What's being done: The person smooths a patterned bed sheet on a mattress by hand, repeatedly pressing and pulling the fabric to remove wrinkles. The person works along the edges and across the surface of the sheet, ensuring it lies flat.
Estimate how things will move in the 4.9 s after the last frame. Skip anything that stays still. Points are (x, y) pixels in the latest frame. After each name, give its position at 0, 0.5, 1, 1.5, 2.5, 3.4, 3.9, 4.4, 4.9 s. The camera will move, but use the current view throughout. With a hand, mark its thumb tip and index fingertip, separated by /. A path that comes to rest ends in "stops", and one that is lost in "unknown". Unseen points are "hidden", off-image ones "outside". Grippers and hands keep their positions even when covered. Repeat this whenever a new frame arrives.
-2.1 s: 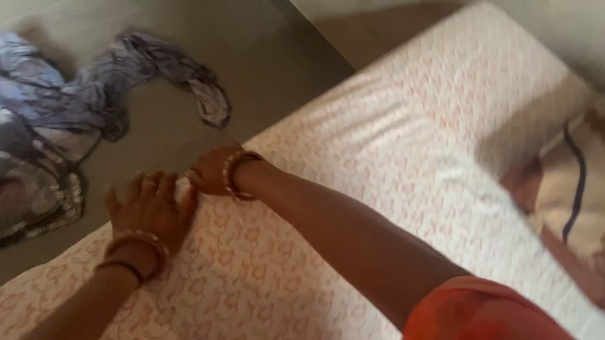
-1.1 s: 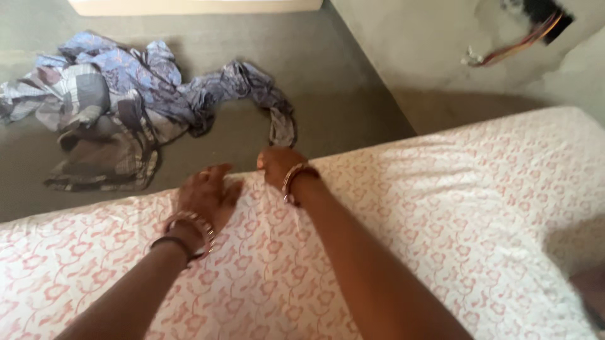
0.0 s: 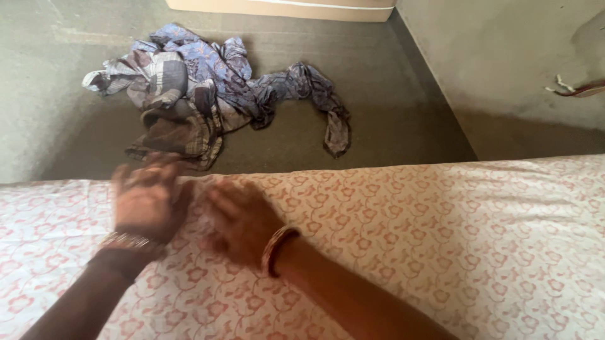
white bed sheet with pink floral pattern: (321, 255) (286, 270) (216, 290) outside outside outside outside outside outside
left hand: (191, 186)/(182, 163) (133, 228)/(99, 199) outside outside outside outside outside outside outside
right hand: (199, 241)/(206, 197) (171, 266)/(181, 214) (143, 275)/(137, 208) outside outside outside outside outside outside

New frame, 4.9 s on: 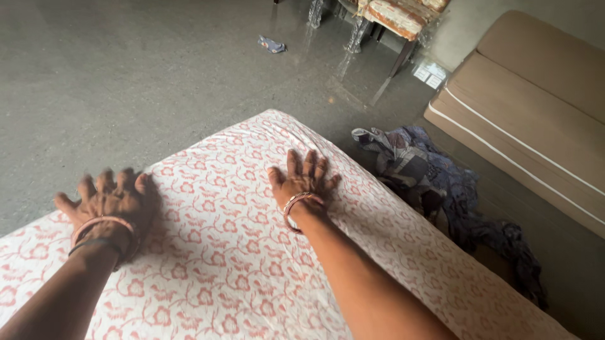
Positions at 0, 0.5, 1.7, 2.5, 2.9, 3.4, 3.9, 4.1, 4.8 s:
white bed sheet with pink floral pattern: (265, 246) (296, 259) (408, 304) (349, 277) (347, 280) (357, 274) (358, 287) (343, 279) (353, 295)
left hand: (143, 179)/(124, 167) (232, 218)/(218, 183) (345, 246)/(355, 204) (359, 226)/(350, 196) (360, 225)/(348, 195) (358, 219)/(346, 189) (347, 233)/(346, 198) (337, 242)/(335, 200) (300, 266)/(305, 231)
right hand: (271, 171)/(294, 151) (227, 271)/(251, 218) (340, 261)/(356, 226) (394, 247)/(408, 224) (368, 275)/(372, 235) (389, 230)/(406, 205) (346, 221)/(335, 203) (334, 243)/(334, 222) (307, 299)/(303, 257)

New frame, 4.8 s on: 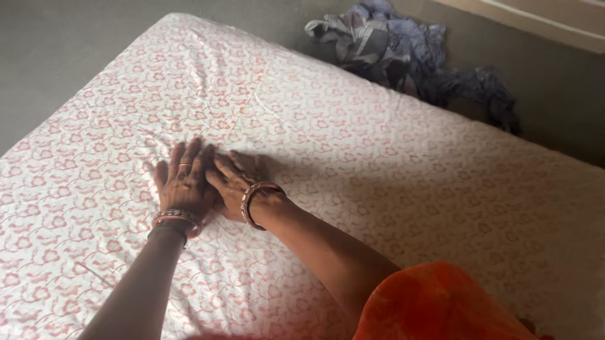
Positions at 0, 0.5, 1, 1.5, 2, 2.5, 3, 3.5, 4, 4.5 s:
white bed sheet with pink floral pattern: (274, 194) (265, 201) (262, 190) (266, 184) (262, 182) (291, 164) (325, 179) (443, 214) (510, 254) (467, 220)
left hand: (217, 182)/(212, 148) (215, 192)/(206, 154) (213, 184)/(205, 150) (214, 180)/(207, 148) (225, 174)/(215, 141) (228, 179)/(218, 138) (262, 140)/(259, 114) (296, 131)/(287, 129) (334, 147)/(358, 125) (372, 152)/(383, 124)
right hand: (220, 207)/(212, 172) (216, 211)/(209, 177) (220, 206)/(208, 171) (222, 204)/(213, 170) (228, 197)/(220, 164) (225, 206)/(227, 153) (268, 137)/(278, 101) (340, 162)/(354, 131) (320, 163)/(328, 142) (331, 158)/(343, 126)

